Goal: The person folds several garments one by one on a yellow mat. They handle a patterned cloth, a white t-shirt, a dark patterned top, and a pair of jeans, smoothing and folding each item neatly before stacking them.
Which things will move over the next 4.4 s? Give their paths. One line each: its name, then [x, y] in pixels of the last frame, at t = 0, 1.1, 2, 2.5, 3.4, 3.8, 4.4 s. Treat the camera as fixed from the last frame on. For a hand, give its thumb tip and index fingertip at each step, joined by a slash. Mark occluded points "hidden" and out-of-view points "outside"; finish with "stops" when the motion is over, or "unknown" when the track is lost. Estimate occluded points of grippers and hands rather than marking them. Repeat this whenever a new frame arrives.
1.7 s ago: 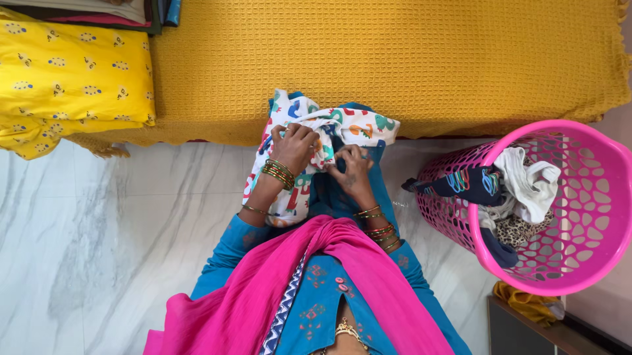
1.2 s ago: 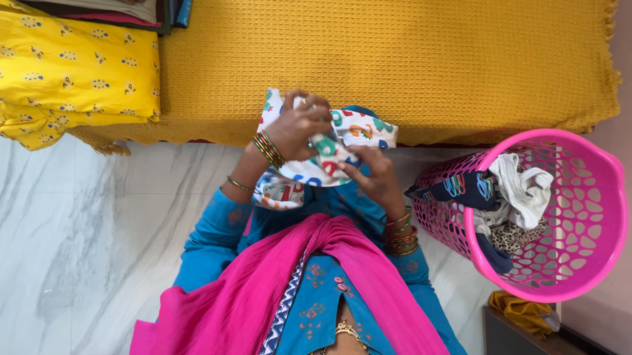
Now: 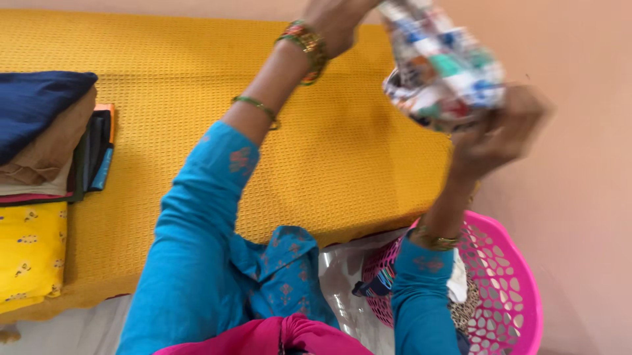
white pants with colorful number print: [442, 71] [273, 169] [270, 186] [275, 185] [272, 199] [269, 193] [273, 164]
right hand: [488, 102]/[496, 96] [361, 173]/[369, 176] [337, 138]/[349, 129] [380, 156]/[381, 151] [376, 204]/[378, 201] [356, 196]/[374, 193] [382, 171]/[397, 169]

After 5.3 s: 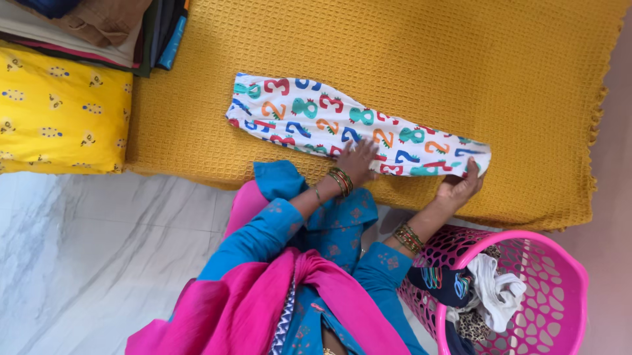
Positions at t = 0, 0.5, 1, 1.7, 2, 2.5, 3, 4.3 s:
white pants with colorful number print: [354, 128] [312, 118] [314, 119] [283, 105] [288, 99] [284, 102] [285, 104] [50, 131]
left hand: [375, 177]/[375, 145] [366, 188]/[367, 174] [348, 153]/[338, 128] [313, 145]/[316, 139] [288, 113]/[286, 108] [257, 115]/[245, 112] [265, 108]/[237, 95] [24, 120]/outside
right hand: [468, 160]/[481, 151] [330, 149]/[332, 128] [382, 164]/[387, 150] [267, 138]/[266, 125] [324, 120]/[338, 110] [313, 116]/[322, 91] [328, 94]/[335, 81] [156, 132]/[161, 121]

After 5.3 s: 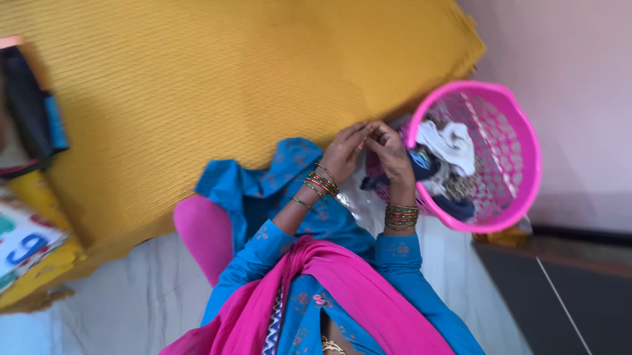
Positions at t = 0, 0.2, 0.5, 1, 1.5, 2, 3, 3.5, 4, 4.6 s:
white tank top: [449, 146] [449, 146] [454, 134] [485, 113] [364, 144] [293, 94] [259, 174] [240, 174] [244, 161] [278, 140]
left hand: [358, 144]/[370, 127] [391, 163]/[407, 149] [386, 164]/[403, 154] [369, 154]/[375, 143] [342, 137]/[338, 116] [232, 86]/[217, 60] [169, 119]/[152, 94] [223, 140]/[206, 109] [233, 130]/[211, 100] [213, 151]/[198, 128]
right hand: [361, 139]/[362, 131] [403, 157]/[404, 148] [451, 154]/[467, 139] [493, 132]/[505, 125] [305, 174]/[301, 162] [369, 127]/[372, 125] [324, 255]/[316, 249] [276, 137]/[271, 127] [256, 173]/[260, 144] [359, 79]/[361, 83]

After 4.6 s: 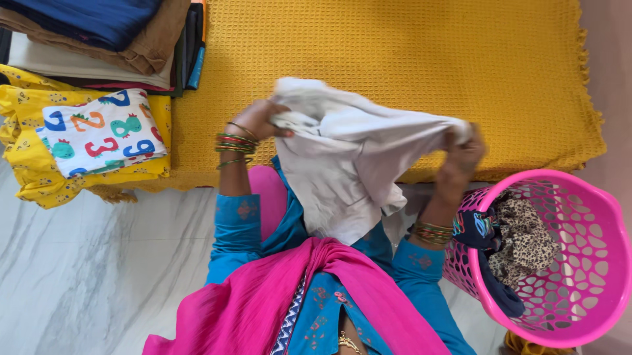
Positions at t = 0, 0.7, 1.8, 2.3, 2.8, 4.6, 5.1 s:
white tank top: [351, 148] [346, 146] outside [352, 81] [352, 77] outside [345, 96]
left hand: [293, 133]/[291, 110] [272, 58]/outside outside [267, 125]/[262, 111] [259, 107]/[253, 85] unknown
right hand: [448, 126]/[448, 131] [557, 140]/outside outside [419, 164]/[417, 159] [438, 143]/[433, 140] [574, 49]/[582, 48] [438, 180]/[441, 175]

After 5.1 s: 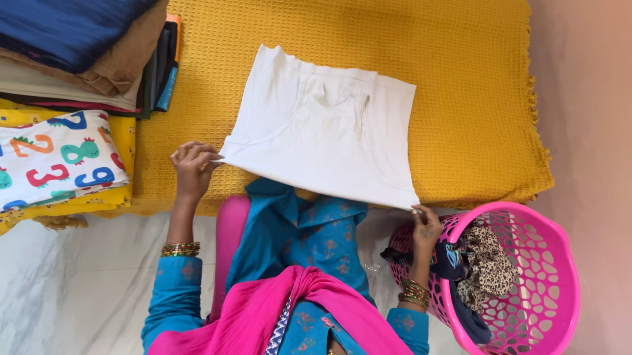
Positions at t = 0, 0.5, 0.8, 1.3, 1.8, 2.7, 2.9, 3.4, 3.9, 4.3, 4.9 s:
white tank top: [324, 128] [333, 119] [332, 114] [333, 107] [331, 118] [329, 148] [323, 151] [320, 151] [325, 145] [320, 159] [281, 183]
left hand: [220, 162]/[220, 159] [238, 87]/[235, 90] [256, 60]/[249, 61] [265, 95]/[252, 94] [278, 100]/[273, 90] [251, 179]/[255, 170] [262, 191]/[256, 180] [302, 134]/[294, 121] [330, 206]/[331, 169] [308, 276]/[314, 271] [177, 315]/[169, 308]
right hand: [414, 211]/[417, 207] [439, 157]/[441, 152] [422, 115]/[432, 108] [395, 139]/[407, 138] [389, 116]/[395, 107] [375, 238]/[374, 229] [381, 217]/[377, 207] [350, 131]/[362, 126] [346, 203]/[346, 192] [399, 192]/[401, 190] [384, 124]/[378, 131]

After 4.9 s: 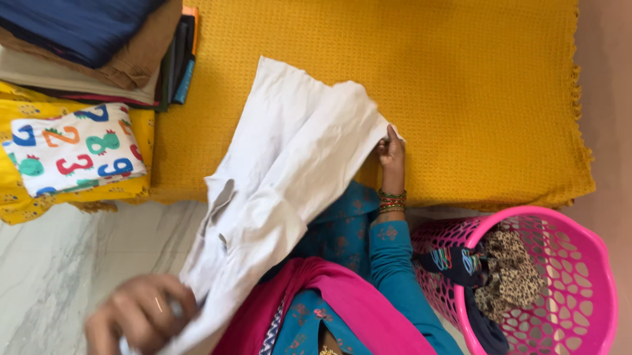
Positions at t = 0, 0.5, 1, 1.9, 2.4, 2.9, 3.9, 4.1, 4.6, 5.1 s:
white tank top: [281, 182] outside [343, 99] [323, 116] [303, 166] [383, 43] [341, 108] [337, 109] [338, 119] [337, 123]
left hand: [163, 318]/[156, 310] outside [204, 95]/[221, 92] [155, 112]/[158, 108] [98, 56]/[110, 57] outside [303, 163]/[290, 153] [302, 154]/[294, 150] [287, 176]/[274, 170] [281, 186]/[265, 178]
right hand: [396, 119]/[390, 126] [626, 46]/[605, 44] [462, 160]/[462, 161] [488, 203]/[482, 202] [600, 215]/[631, 225] unknown

